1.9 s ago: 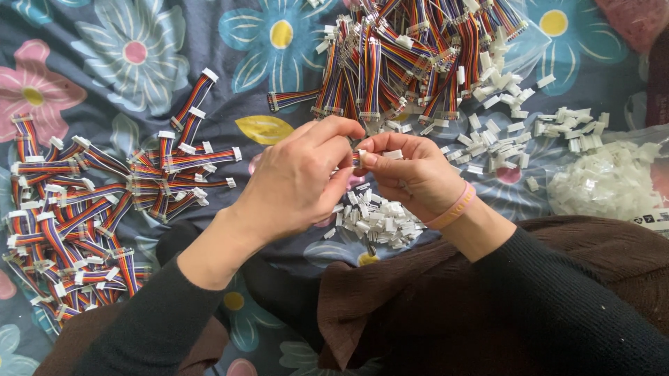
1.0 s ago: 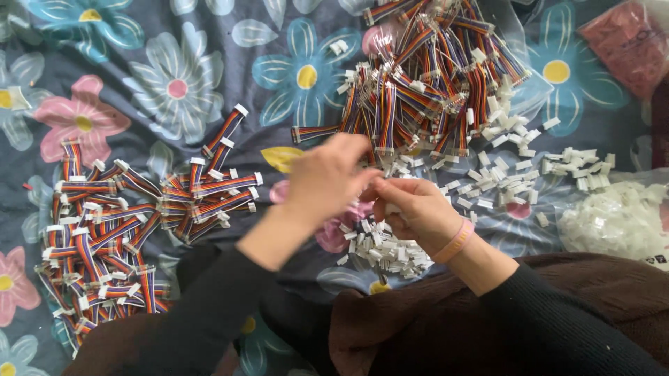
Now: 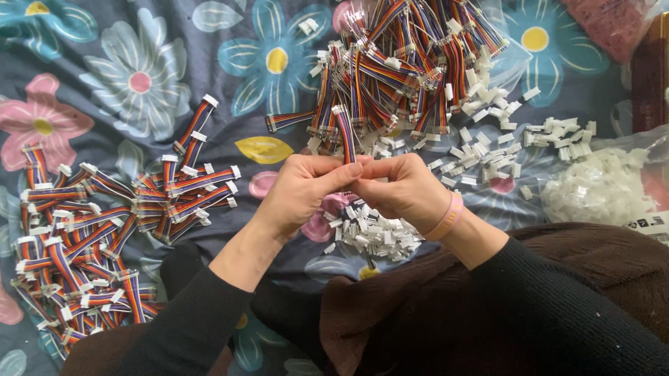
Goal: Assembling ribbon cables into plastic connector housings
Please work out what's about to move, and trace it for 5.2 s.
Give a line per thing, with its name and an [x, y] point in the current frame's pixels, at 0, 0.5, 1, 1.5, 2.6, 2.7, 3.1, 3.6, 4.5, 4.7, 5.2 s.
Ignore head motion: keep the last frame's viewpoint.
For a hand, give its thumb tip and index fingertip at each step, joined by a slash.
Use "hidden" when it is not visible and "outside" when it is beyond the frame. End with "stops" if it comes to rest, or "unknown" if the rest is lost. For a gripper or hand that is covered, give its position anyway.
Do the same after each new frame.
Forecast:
rainbow ribbon cable: [345, 136] [349, 181] [350, 182] [333, 189] [334, 194] [334, 195] [327, 203] [318, 204] [319, 200] stops
handful of white connector housings: hidden hidden hidden [388, 190] [384, 198] [382, 200] [388, 199] [395, 199] [381, 178] stops
left hand: [359, 163]/[367, 167] [360, 174]/[370, 178] [364, 172]/[365, 181] [346, 190]/[355, 196] [355, 206]/[363, 210] [356, 212]/[363, 217] [348, 211]/[355, 215] [337, 201]/[338, 212] [338, 201]/[341, 207] [337, 198]/[341, 208] [333, 192]/[336, 211]
right hand: [350, 184]/[348, 188] [367, 149]/[358, 157] [365, 152]/[362, 155] [365, 171]/[352, 163] [351, 174]/[356, 180] [348, 179]/[347, 183] [347, 195]/[337, 186] [358, 191]/[347, 179] [353, 188]/[347, 178] [349, 189]/[349, 178] [347, 187]/[345, 177]

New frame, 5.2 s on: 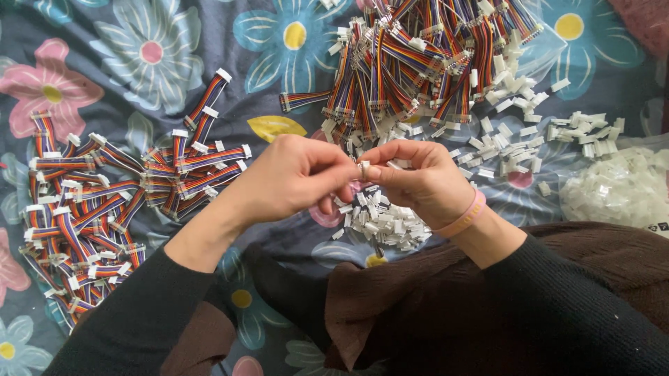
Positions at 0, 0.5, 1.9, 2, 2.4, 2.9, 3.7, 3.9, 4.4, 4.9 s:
rainbow ribbon cable: [337, 180] [337, 178] [346, 176] [344, 178] [343, 178] [330, 187] [245, 164] stops
rainbow ribbon cable: hidden hidden hidden hidden hidden hidden [356, 112] [359, 108] [353, 104] [342, 130]
white plastic connector housing: [365, 167] [364, 169] [369, 165] [369, 168] [367, 170] [352, 183] [274, 151] stops
left hand: [355, 175]/[358, 195] [352, 169]/[346, 191] [352, 169]/[350, 199] [359, 172]/[351, 206] [355, 176]/[340, 202] [347, 188]/[327, 216] [349, 135]/[350, 137] [359, 140]/[357, 141] [366, 137]/[374, 139] [346, 107]/[359, 108]
right hand: [366, 172]/[364, 162] [366, 172]/[363, 163] [370, 171]/[368, 161] [369, 173]/[367, 163] [364, 176]/[364, 165] [353, 191]/[354, 182] [374, 133]/[372, 128] [367, 142]/[364, 140] [356, 155]/[356, 161] [355, 173]/[357, 179]

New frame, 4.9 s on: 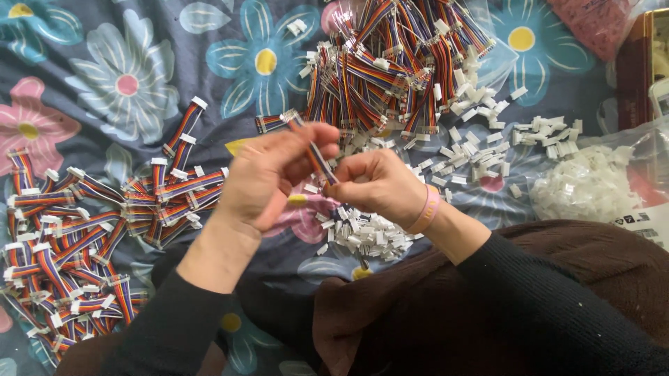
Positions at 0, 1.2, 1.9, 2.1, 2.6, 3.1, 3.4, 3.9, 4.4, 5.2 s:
rainbow ribbon cable: [311, 149] [334, 174] [323, 185] [323, 186] [321, 182] [314, 189] [317, 195] [324, 204] [312, 203] [315, 196]
white plastic connector housing: hidden hidden hidden hidden [352, 169] [346, 189] [345, 185] [341, 189] [348, 176] [345, 178]
handful of white connector housings: hidden [385, 167] [381, 186] [383, 183] [380, 188] [373, 181] [380, 187] [382, 194] stops
left hand: [311, 128]/[325, 128] [349, 165]/[352, 174] [341, 177]/[346, 187] [343, 178]/[345, 189] [338, 170]/[345, 177] [336, 178]/[342, 186] [341, 192]/[346, 197] [346, 211]/[349, 217] [337, 195]/[337, 207] [334, 196]/[336, 198]
right hand: [329, 189]/[332, 195] [379, 151]/[349, 139] [352, 170]/[345, 163] [356, 158]/[343, 160] [354, 172]/[338, 156] [346, 194]/[341, 173] [352, 189]/[348, 175] [347, 194]/[341, 189] [352, 176]/[346, 170] [350, 183]/[344, 173]

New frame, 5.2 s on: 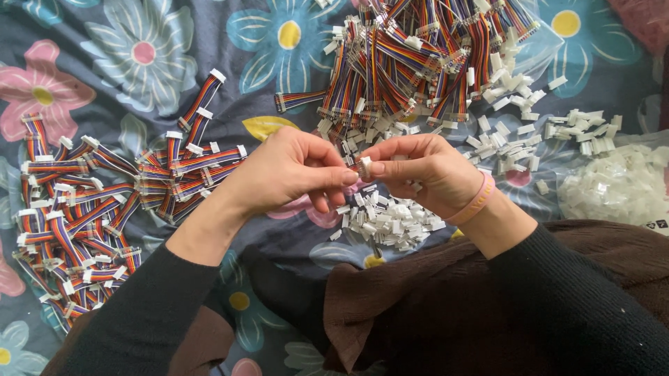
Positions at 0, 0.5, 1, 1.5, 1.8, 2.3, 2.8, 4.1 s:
rainbow ribbon cable: [333, 182] [337, 172] [340, 174] [342, 172] [341, 172] [337, 171] [338, 172] [227, 168]
white plastic connector housing: [366, 165] [364, 161] [364, 164] [365, 163] [363, 165] [364, 161] [365, 163] [261, 165]
handful of white connector housings: [408, 180] [400, 159] hidden hidden hidden [397, 158] [398, 164] hidden
left hand: [355, 183]/[356, 186] [349, 170]/[354, 182] [351, 155]/[346, 189] [352, 150]/[345, 183] [352, 155]/[347, 188] [349, 170]/[353, 194] [354, 169]/[352, 194] [370, 158]/[372, 156]
right hand: [371, 170]/[365, 160] [365, 167]/[363, 157] [365, 168]/[362, 160] [367, 166]/[364, 158] [366, 169]/[363, 161] [365, 167]/[364, 161] [365, 169]/[364, 163] [356, 171]/[352, 172]

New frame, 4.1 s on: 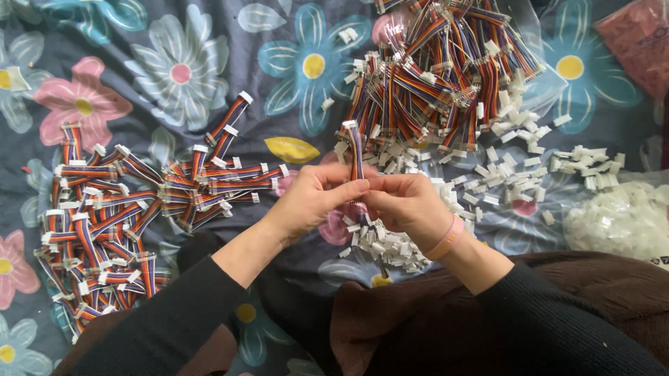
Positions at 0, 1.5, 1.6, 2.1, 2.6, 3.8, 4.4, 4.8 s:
rainbow ribbon cable: [355, 154] [359, 196] [358, 197] [347, 209] [343, 201] [343, 211] stops
white plastic connector housing: hidden [383, 183] [381, 184] [378, 191] [372, 185] [378, 193] [375, 197] [374, 197]
left hand: [377, 183]/[379, 182] [381, 186]/[383, 190] [379, 190]/[382, 196] [377, 201]/[381, 204] [371, 191]/[376, 194] [369, 207]/[368, 216] [369, 213]/[367, 221] [366, 216]/[366, 222]
right hand: [364, 195]/[359, 195] [385, 172]/[371, 168] [384, 174]/[372, 172] [382, 185]/[368, 178] [379, 191]/[374, 182] [385, 198]/[377, 185] [382, 203]/[376, 191] [378, 205]/[378, 194]

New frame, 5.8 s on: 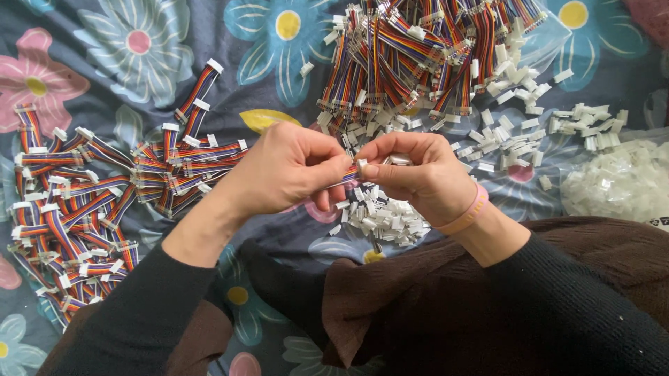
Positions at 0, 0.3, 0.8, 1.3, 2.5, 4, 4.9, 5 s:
rainbow ribbon cable: [339, 179] [335, 171] [332, 175] [290, 173] [226, 151] stops
rainbow ribbon cable: hidden hidden hidden hidden [350, 106] [354, 100] [355, 158] [362, 177]
white plastic connector housing: [362, 165] [364, 157] [359, 164] [320, 177] [261, 144] stops
left hand: [351, 169]/[349, 189] [342, 168]/[351, 191] [341, 167]/[331, 190] [293, 175]/[288, 192] [368, 128]/[374, 122] [377, 135]/[388, 133] [363, 119]/[380, 122] [383, 155]/[395, 154]
right hand: [362, 173]/[364, 161] [365, 164]/[367, 153] [356, 172]/[359, 159] [355, 167]/[353, 157] [368, 145]/[365, 156] [371, 148]/[371, 153] [388, 129]/[377, 129] [387, 129]/[372, 132]

